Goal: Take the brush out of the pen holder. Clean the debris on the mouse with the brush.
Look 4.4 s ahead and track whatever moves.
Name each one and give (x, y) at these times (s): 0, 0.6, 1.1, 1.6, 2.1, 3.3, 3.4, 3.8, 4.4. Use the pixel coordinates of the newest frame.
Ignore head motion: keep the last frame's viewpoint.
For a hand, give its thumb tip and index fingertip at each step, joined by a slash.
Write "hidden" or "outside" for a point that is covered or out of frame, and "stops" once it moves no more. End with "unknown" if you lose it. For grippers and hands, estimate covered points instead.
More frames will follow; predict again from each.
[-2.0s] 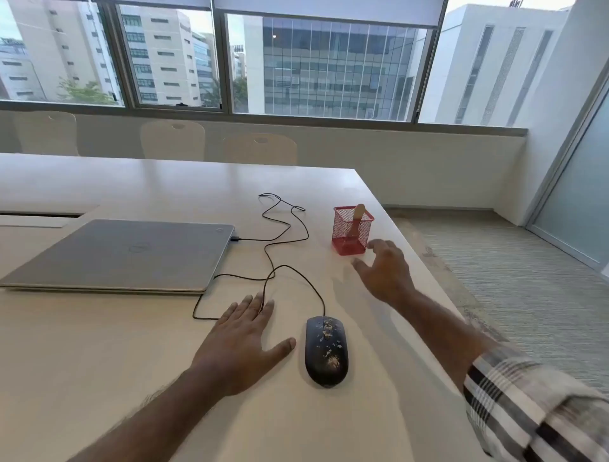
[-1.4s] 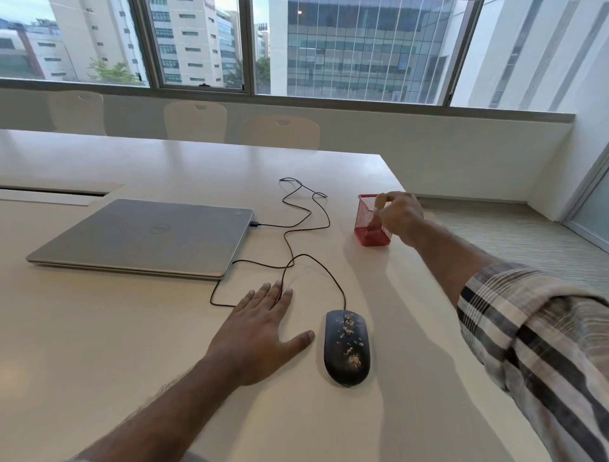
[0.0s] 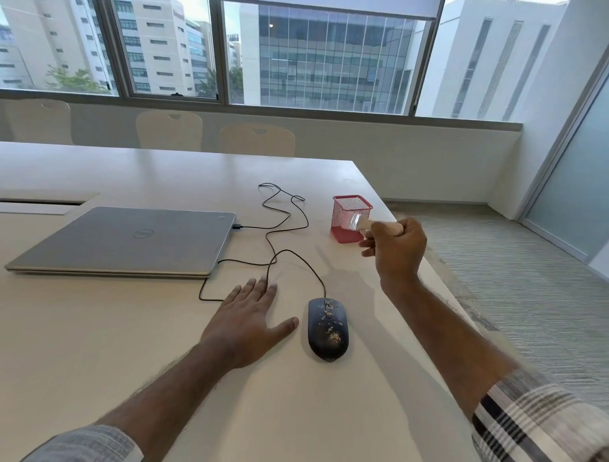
wooden brush with pink bristles: (372, 225) (386, 268) (383, 296) (381, 305) (364, 308) (370, 380) (368, 395) outside outside
black wired computer mouse: (327, 329) (327, 329) (327, 329) (327, 329) (326, 328) (322, 408) (316, 421) outside outside
left hand: (294, 316)/(273, 275) (294, 316)/(273, 272) (270, 326)/(279, 290) (319, 373)/(297, 285) (328, 368)/(312, 288) outside/(311, 351) outside/(306, 354) outside/(303, 397) outside
right hand: (375, 228)/(385, 229) (405, 275)/(407, 275) (390, 300)/(396, 296) (388, 307)/(376, 305) (373, 306)/(361, 305) (390, 383)/(371, 371) (390, 397)/(369, 386) (409, 457)/(379, 444) outside

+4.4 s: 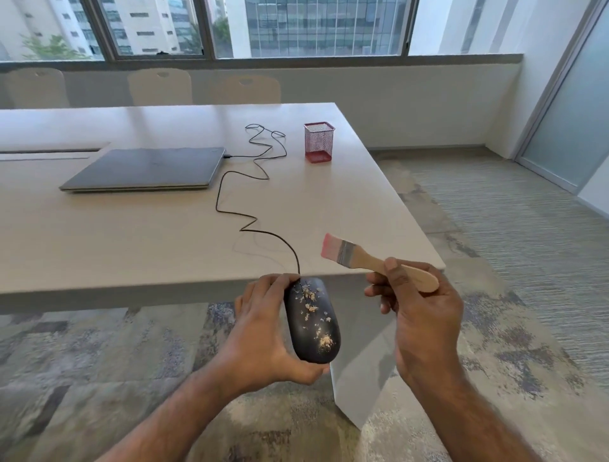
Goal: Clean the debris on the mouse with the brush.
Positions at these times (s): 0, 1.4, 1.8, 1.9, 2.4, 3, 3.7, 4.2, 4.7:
wooden brush with pink bristles: (376, 264) (326, 310) (322, 310) (330, 303) (326, 303) (346, 313) (338, 321) (323, 320) (299, 327)
black wired computer mouse: (312, 319) (277, 369) (276, 368) (274, 369) (277, 368) (279, 361) stops
left hand: (325, 372)/(304, 279) (278, 428)/(275, 322) (279, 429)/(274, 321) (278, 428)/(274, 322) (282, 427)/(278, 322) (283, 417)/(278, 315) (280, 409)/(273, 314) stops
right hand: (391, 258)/(387, 263) (340, 275)/(338, 288) (334, 276)/(333, 289) (341, 270)/(340, 284) (339, 270)/(339, 283) (361, 282)/(359, 296) (349, 290)/(347, 303) (336, 287)/(332, 303) (307, 295)/(311, 306)

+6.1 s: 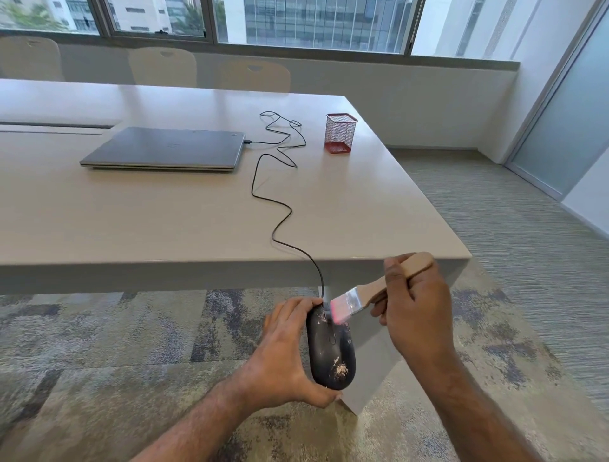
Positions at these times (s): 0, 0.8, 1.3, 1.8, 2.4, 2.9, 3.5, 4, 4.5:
wooden brush with pink bristles: (380, 287) (346, 297) (384, 288) (380, 295) (398, 302) (376, 316) (385, 307) (373, 313) (376, 317)
black wired computer mouse: (330, 346) (331, 345) (330, 342) (334, 346) (325, 341) (320, 333) (319, 333) (319, 332) (314, 330)
left hand: (337, 399)/(328, 304) (338, 392)/(328, 304) (338, 390)/(325, 301) (340, 395)/(330, 304) (331, 391)/(320, 302) (331, 380)/(316, 296) (329, 380)/(314, 296) (329, 380)/(313, 296) (325, 377)/(307, 294)
right hand: (390, 255)/(387, 270) (351, 269)/(355, 284) (395, 259)/(393, 272) (397, 270)/(392, 281) (415, 277)/(411, 286) (393, 289)/(388, 295) (401, 284)/(395, 291) (385, 287)/(381, 297) (392, 292)/(387, 299)

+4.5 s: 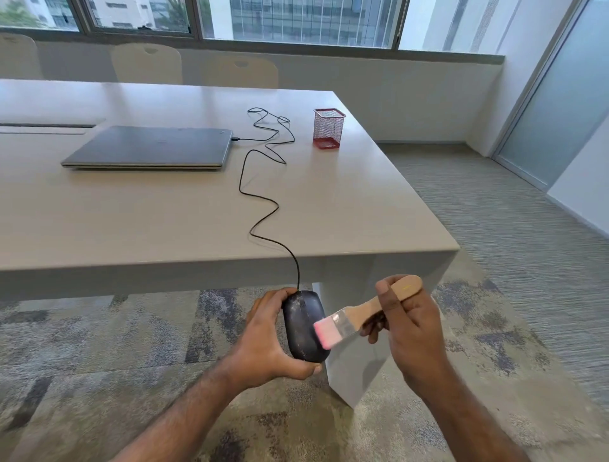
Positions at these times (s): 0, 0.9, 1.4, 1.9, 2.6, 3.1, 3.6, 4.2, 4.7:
wooden brush with pink bristles: (366, 311) (358, 294) (355, 291) (336, 295) (334, 301) (348, 283) (334, 317) (336, 310) (335, 306)
black wired computer mouse: (305, 326) (309, 335) (314, 343) (305, 333) (303, 328) (305, 328) (302, 323) stops
left hand: (317, 372)/(298, 291) (318, 382)/(303, 295) (320, 391)/(308, 300) (315, 379)/(298, 295) (313, 372)/(299, 292) (312, 372)/(301, 292) (310, 367)/(298, 290) stops
right hand: (381, 285)/(377, 292) (369, 265)/(367, 277) (369, 263)/(368, 275) (336, 289)/(328, 289) (333, 299)/(324, 299) (348, 282)/(340, 279) (335, 311)/(326, 315) (333, 302)/(326, 307) (333, 292)/(328, 302)

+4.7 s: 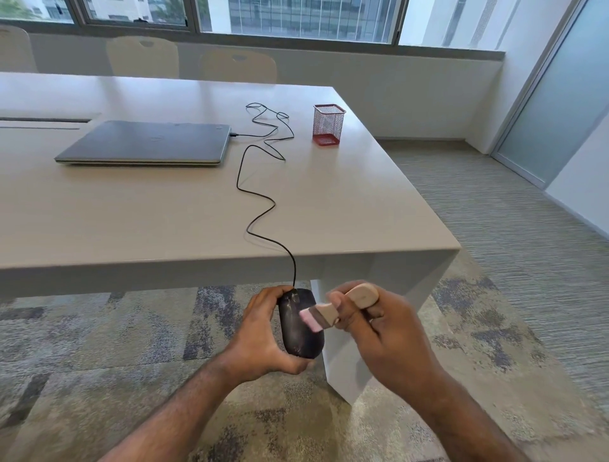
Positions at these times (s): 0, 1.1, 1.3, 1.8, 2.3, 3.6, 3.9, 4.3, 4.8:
wooden brush with pink bristles: (336, 308) (322, 320) (317, 322) (318, 313) (340, 300) (338, 294) (321, 314) (351, 293) (344, 287)
black wired computer mouse: (301, 323) (306, 327) (307, 326) (310, 335) (314, 341) (318, 346) stops
left hand: (310, 367)/(295, 290) (315, 367)/(300, 293) (316, 366)/(304, 293) (317, 374)/(305, 297) (320, 384)/(311, 303) (325, 387)/(314, 306) (326, 387)/(316, 302) (328, 390)/(316, 302) (329, 393)/(314, 303)
right hand: (334, 293)/(329, 303) (321, 294)/(322, 312) (316, 298)/(317, 313) (319, 288)/(320, 312) (346, 273)/(344, 294) (340, 268)/(342, 291) (321, 286)/(322, 308) (355, 264)/(354, 288) (347, 264)/(345, 284)

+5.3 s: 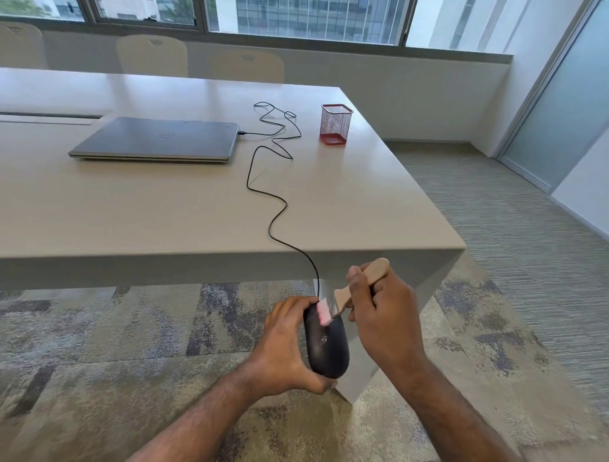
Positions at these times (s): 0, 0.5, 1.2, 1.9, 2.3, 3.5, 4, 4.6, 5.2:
wooden brush with pink bristles: (350, 292) (357, 293) (344, 308) (329, 329) (369, 296) (354, 326) (350, 325) (370, 309) (327, 296)
black wired computer mouse: (325, 340) (324, 336) (320, 332) (317, 335) (318, 335) (321, 333) (316, 331) (298, 322) (299, 330)
left hand: (333, 382)/(322, 300) (331, 376)/(320, 298) (327, 373)/(315, 297) (326, 371)/(311, 297) (326, 377)/(311, 299) (346, 372)/(301, 301) (335, 365)/(316, 324) (307, 359)/(292, 314) (302, 366)/(297, 315)
right hand: (354, 266)/(354, 289) (360, 269)/(357, 289) (338, 293)/(334, 307) (319, 318)/(320, 332) (373, 282)/(359, 283) (334, 311)/(337, 309) (334, 318)/(337, 317) (374, 296)/(370, 313) (323, 290)/(324, 291)

